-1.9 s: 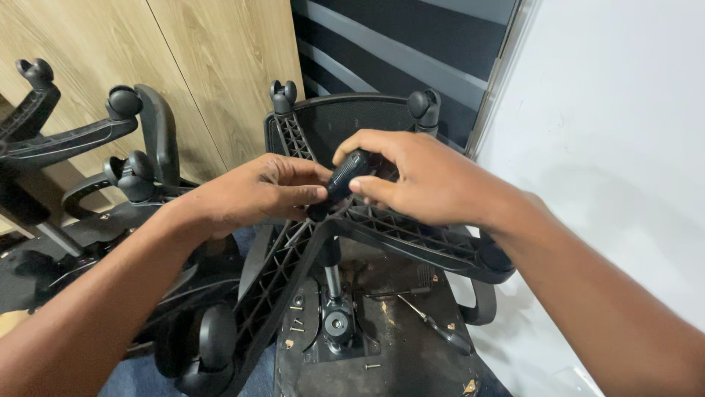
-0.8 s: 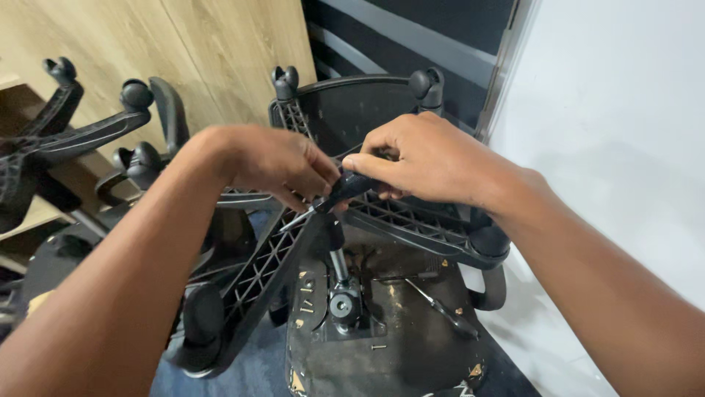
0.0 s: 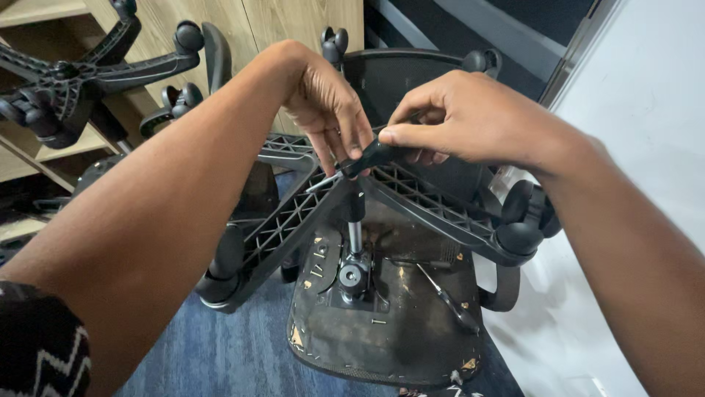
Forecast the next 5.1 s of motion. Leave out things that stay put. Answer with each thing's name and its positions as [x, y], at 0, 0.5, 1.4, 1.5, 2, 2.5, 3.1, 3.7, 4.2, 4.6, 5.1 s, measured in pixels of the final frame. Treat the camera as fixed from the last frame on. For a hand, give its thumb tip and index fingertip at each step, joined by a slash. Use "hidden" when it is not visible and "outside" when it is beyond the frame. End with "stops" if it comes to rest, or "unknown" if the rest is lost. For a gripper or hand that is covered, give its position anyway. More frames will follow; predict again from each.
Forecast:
screwdriver with thick black handle: [366, 160] [368, 151] [370, 147] [371, 147] [372, 154] [368, 153] [375, 158] [372, 151] [372, 167] [381, 166] [381, 169]
left hand: [357, 155]/[367, 164] [360, 158]/[365, 157] [362, 158]/[368, 161] [360, 160]/[365, 164] [361, 163]/[364, 168] [363, 165]/[366, 170] [361, 169]/[362, 173] [353, 167]/[358, 158] [356, 179]/[371, 164] [366, 185]/[372, 164] [360, 183]/[361, 168]
right hand: [388, 137]/[391, 136] [390, 131]/[391, 133] [410, 144]/[396, 120] [408, 144]/[397, 121] [408, 153]/[401, 126] [404, 151]/[399, 129] [410, 155]/[400, 132] [390, 142]/[397, 112] [375, 150]/[367, 121] [401, 143]/[398, 141] [419, 181]/[394, 147]

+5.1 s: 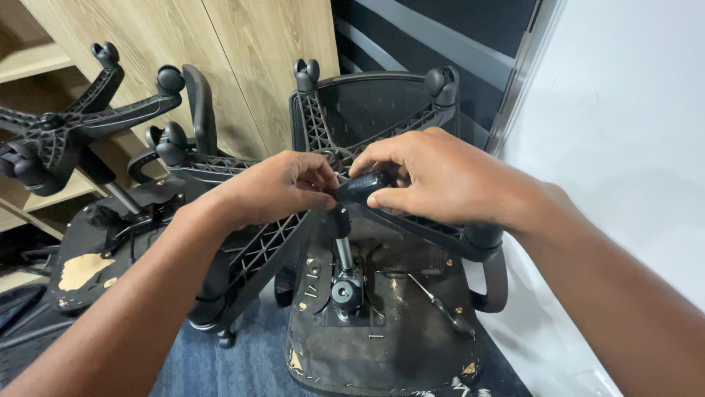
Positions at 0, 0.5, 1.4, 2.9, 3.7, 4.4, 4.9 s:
screwdriver with thick black handle: [347, 193] [345, 184] [351, 189] [363, 194] [360, 191] [356, 188] [351, 184]
left hand: [331, 206]/[332, 193] [338, 209]/[334, 186] [344, 208]/[335, 191] [353, 213]/[328, 206] [353, 214]/[354, 192] [346, 208]/[350, 193] [338, 206]/[344, 191]
right hand: [378, 203]/[355, 172] [360, 202]/[353, 166] [374, 196]/[363, 173] [386, 207]/[375, 169] [387, 204]/[375, 178] [374, 197]/[376, 169] [373, 190]/[377, 168]

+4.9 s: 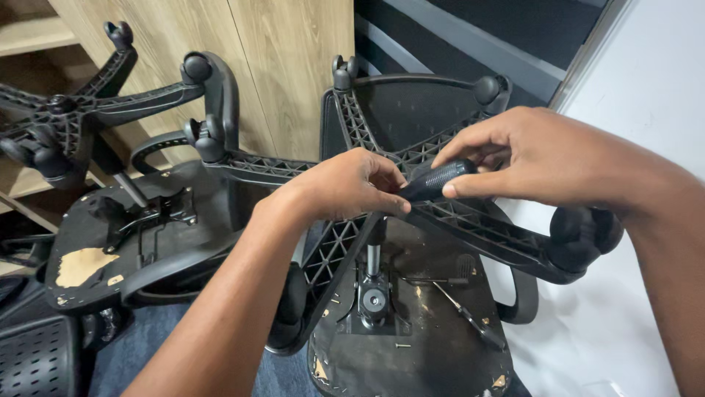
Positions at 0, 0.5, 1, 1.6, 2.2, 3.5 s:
screwdriver with thick black handle: [415, 189] [405, 192] [393, 185] [390, 182] [394, 182] [387, 182]
left hand: [400, 212]/[399, 195] [394, 214]/[394, 194] [383, 209]/[384, 190] [382, 218]/[387, 174] [372, 210]/[386, 195] [385, 210]/[379, 190]
right hand: [451, 198]/[445, 172] [425, 200]/[441, 173] [412, 181]/[431, 172] [397, 145]/[431, 167] [400, 146]/[398, 140] [386, 154]/[379, 150]

